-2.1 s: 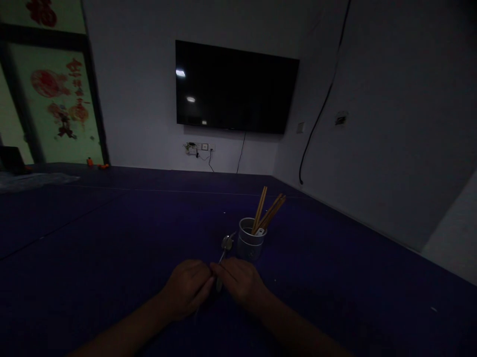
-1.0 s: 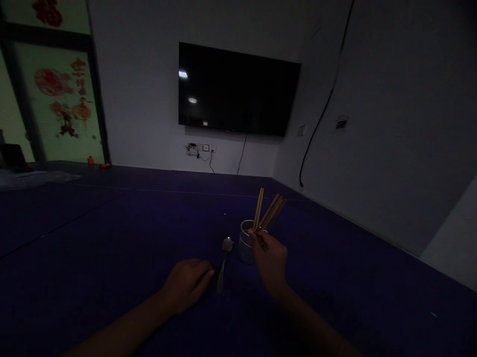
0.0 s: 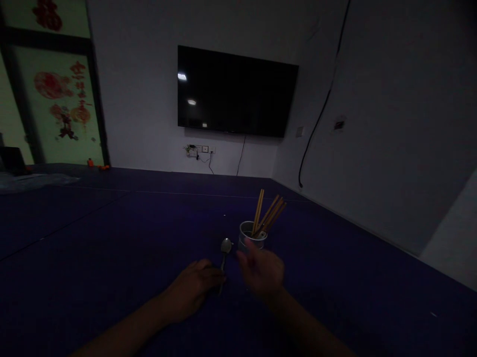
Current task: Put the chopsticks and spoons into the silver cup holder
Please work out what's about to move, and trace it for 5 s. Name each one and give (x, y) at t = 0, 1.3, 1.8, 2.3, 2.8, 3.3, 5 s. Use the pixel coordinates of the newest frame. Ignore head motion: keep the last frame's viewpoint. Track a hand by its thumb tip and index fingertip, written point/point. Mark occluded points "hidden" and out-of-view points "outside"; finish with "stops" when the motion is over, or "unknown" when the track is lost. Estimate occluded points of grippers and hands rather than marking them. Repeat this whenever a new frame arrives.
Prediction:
metal spoon: (224, 258) (210, 256) (208, 257) (223, 252) hidden hidden hidden
left hand: (212, 287)/(230, 287) (203, 276)/(201, 281) (200, 274)/(197, 284) (210, 274)/(208, 288) (212, 274)/(213, 281) (214, 277)/(212, 285) (205, 271)/(213, 268)
right hand: (237, 255)/(237, 239) (215, 275)/(209, 265) (215, 276)/(208, 262) (217, 274)/(208, 267) (248, 241)/(241, 232) (246, 236)/(250, 226) unknown

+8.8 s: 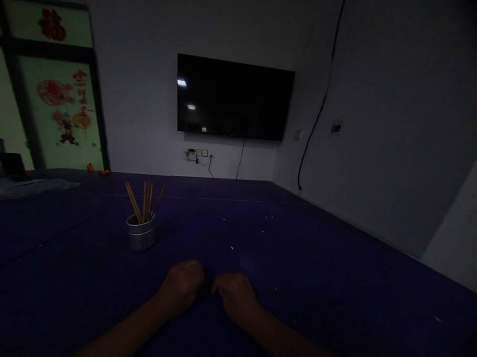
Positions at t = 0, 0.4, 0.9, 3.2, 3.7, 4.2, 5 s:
bunch of wooden chopsticks: (145, 203) (145, 203) (145, 203) (145, 203) (148, 198) (153, 199) (136, 197)
left hand: (199, 279)/(199, 292) (161, 198)/(163, 197) unknown

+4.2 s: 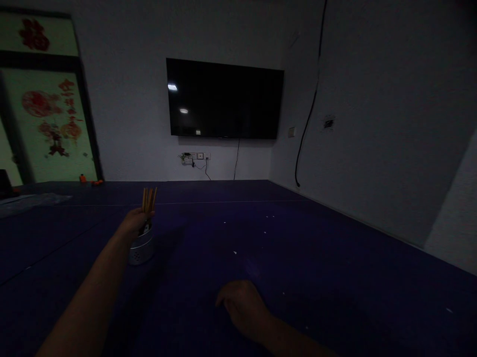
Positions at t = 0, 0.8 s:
bunch of wooden chopsticks: (148, 208) (132, 208)
left hand: (158, 212)/(152, 213) (141, 206)/(138, 207)

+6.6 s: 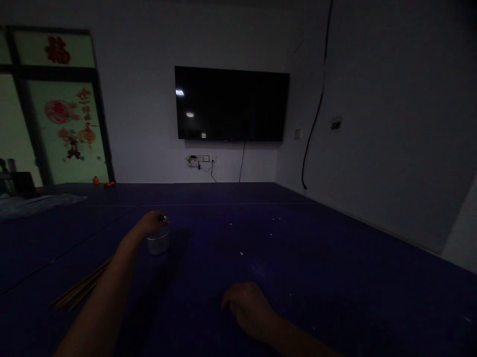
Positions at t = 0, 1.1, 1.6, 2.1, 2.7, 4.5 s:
white ceramic spoon: (165, 219) hidden (164, 219) (166, 221) hidden (152, 219)

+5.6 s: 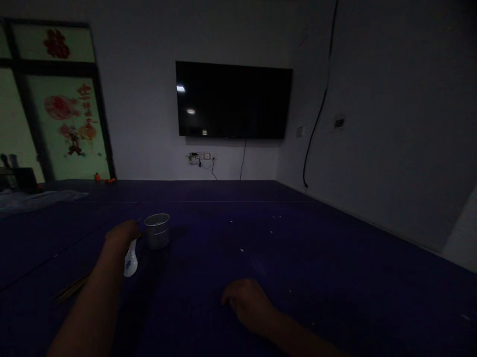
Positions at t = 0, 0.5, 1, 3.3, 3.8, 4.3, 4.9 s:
bunch of wooden chopsticks: (77, 286) (77, 286) (77, 286) (114, 254) (118, 250) (117, 251) (116, 253)

